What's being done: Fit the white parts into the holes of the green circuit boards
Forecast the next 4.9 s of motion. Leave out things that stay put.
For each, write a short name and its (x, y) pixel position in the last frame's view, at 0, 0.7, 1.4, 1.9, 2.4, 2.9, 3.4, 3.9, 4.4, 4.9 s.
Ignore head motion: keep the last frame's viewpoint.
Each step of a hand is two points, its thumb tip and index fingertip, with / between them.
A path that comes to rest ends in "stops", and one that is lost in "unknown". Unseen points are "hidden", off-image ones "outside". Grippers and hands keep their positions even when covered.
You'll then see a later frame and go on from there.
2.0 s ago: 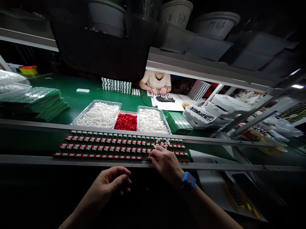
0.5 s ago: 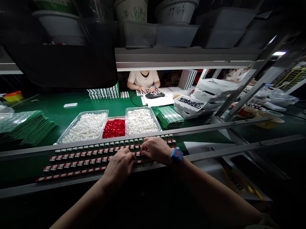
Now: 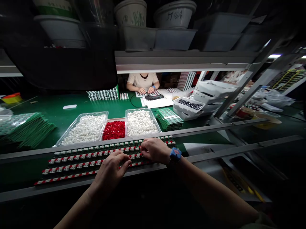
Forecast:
small white plastic part: hidden hidden hidden hidden (124, 151) (118, 168) (128, 160) (140, 149) (139, 148) hidden
left hand: (129, 161)/(130, 163) (128, 163)/(130, 166) (143, 147)/(145, 151) (142, 147)/(143, 150) (124, 156)/(127, 154) (116, 172)/(119, 170) (128, 163)/(129, 161) (140, 149)/(141, 150) (140, 150)/(140, 150) (142, 151)/(144, 153)
right hand: (143, 152)/(143, 153) (143, 154)/(143, 156) (161, 147)/(156, 148) (155, 146)/(153, 147) (137, 144)/(137, 145) (138, 143)/(138, 146) (145, 149)/(146, 149) (147, 147)/(148, 148) (144, 148)/(145, 148) (157, 145)/(152, 145)

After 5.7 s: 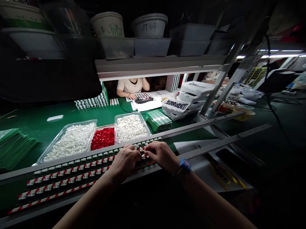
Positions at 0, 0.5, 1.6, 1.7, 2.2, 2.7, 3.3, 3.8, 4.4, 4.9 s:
green circuit board panel with red and white parts: (96, 173) (96, 173) (88, 173) (89, 172) (76, 181) (65, 182) stops
small white plastic part: hidden hidden (110, 189) (105, 193) (92, 207) (94, 195) (106, 176) (112, 176) hidden hidden
small white plastic part: hidden hidden hidden hidden hidden hidden hidden (127, 154) (129, 156) (134, 157)
left hand: (138, 156)/(141, 159) (135, 154)/(137, 155) (111, 191)/(115, 187) (106, 195)/(111, 189) (88, 208)/(93, 200) (92, 198)/(96, 192) (104, 176)/(108, 176) (109, 175)/(113, 178) (110, 176)/(113, 178) (122, 163)/(123, 165)
right hand: (146, 152)/(145, 154) (143, 158)/(143, 159) (163, 153)/(159, 151) (172, 152)/(167, 149) (163, 160)/(158, 157) (139, 152)/(137, 152) (120, 156)/(124, 156) (130, 156)/(128, 157) (131, 158)/(128, 158) (136, 158)/(135, 158)

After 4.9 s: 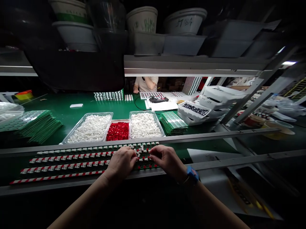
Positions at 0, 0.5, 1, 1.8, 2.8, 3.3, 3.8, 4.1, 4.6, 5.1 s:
small white plastic part: hidden hidden hidden (130, 161) (128, 171) (129, 172) (131, 173) (132, 167) (138, 166) hidden
left hand: (136, 157)/(136, 160) (134, 153)/(135, 155) (137, 152)/(140, 153) (128, 161)/(132, 161) (127, 173)/(131, 171) (127, 175)/(131, 172) (128, 173)/(130, 171) (133, 168)/(133, 167) (136, 165)/(138, 167) (138, 166)/(139, 168)
right hand: (151, 156)/(149, 155) (148, 160)/(149, 160) (149, 160)/(150, 161) (149, 165)/(148, 167) (141, 154)/(142, 160) (142, 153)/(142, 159) (158, 165)/(154, 160) (162, 169)/(156, 165) (161, 173)/(158, 173) (158, 173)/(156, 173)

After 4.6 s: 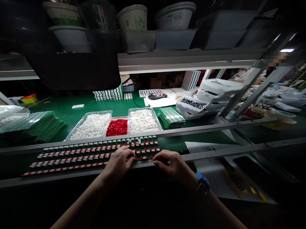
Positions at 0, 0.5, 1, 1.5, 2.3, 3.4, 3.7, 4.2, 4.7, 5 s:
small white plastic part: hidden hidden hidden hidden (127, 153) (120, 166) (121, 155) (129, 149) hidden hidden
small white plastic part: hidden hidden hidden hidden hidden hidden (130, 142) (141, 140) (142, 142) (139, 144)
left hand: (133, 156)/(135, 159) (135, 157)/(136, 159) (132, 150)/(134, 151) (132, 151)/(135, 152) (128, 153)/(129, 153) (119, 166)/(122, 166) (121, 156)/(123, 156) (128, 149)/(130, 151) (128, 146)/(128, 150) (127, 140)/(125, 143)
right hand: (155, 162)/(153, 163) (153, 162)/(152, 163) (150, 163)/(148, 163) (150, 162)/(147, 162) (141, 158)/(139, 160) (133, 144)/(131, 143) (133, 143)/(131, 144) (143, 142)/(142, 143) (142, 144)/(141, 143) (142, 145)/(139, 145)

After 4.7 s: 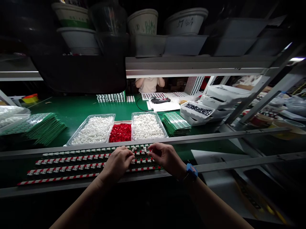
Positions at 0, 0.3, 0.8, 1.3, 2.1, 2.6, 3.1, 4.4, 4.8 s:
small white plastic part: (134, 149) (134, 148) (125, 150) (114, 152) (112, 164) (126, 153) (130, 148) hidden hidden
left hand: (133, 155)/(133, 158) (132, 147)/(130, 150) (132, 149)/(131, 152) (116, 154)/(116, 152) (111, 165)/(114, 163) (127, 154)/(128, 154) (131, 150)/(132, 151) (146, 150)/(148, 150) (142, 149)/(142, 147)
right hand: (149, 153)/(148, 152) (149, 154)/(146, 154) (146, 155)/(144, 155) (129, 150)/(129, 151) (136, 145)/(132, 149) (137, 147)/(137, 150) (136, 147)/(136, 150) (153, 145)/(151, 145) (152, 147)/(152, 148)

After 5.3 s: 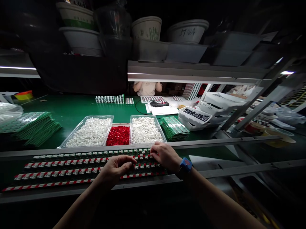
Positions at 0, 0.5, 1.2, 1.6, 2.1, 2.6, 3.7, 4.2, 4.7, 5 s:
small white plastic part: (135, 163) (134, 166) (132, 166) (134, 157) (136, 153) hidden hidden hidden hidden hidden
left hand: (135, 164)/(136, 164) (133, 166)/(134, 165) (132, 167)/(133, 164) (135, 157)/(134, 158) (135, 153)/(137, 154) (137, 152)/(138, 155) (140, 150)/(140, 153) (138, 155)/(139, 155) (140, 152)/(142, 153) (140, 152)/(142, 155)
right hand: (152, 153)/(151, 155) (152, 153)/(152, 155) (152, 154)/(152, 156) (144, 152)/(143, 153) (148, 150)/(147, 150) (153, 149)/(150, 151) (147, 153)/(146, 155) (148, 146)/(147, 148) (145, 140)/(149, 138) (146, 134)/(148, 134)

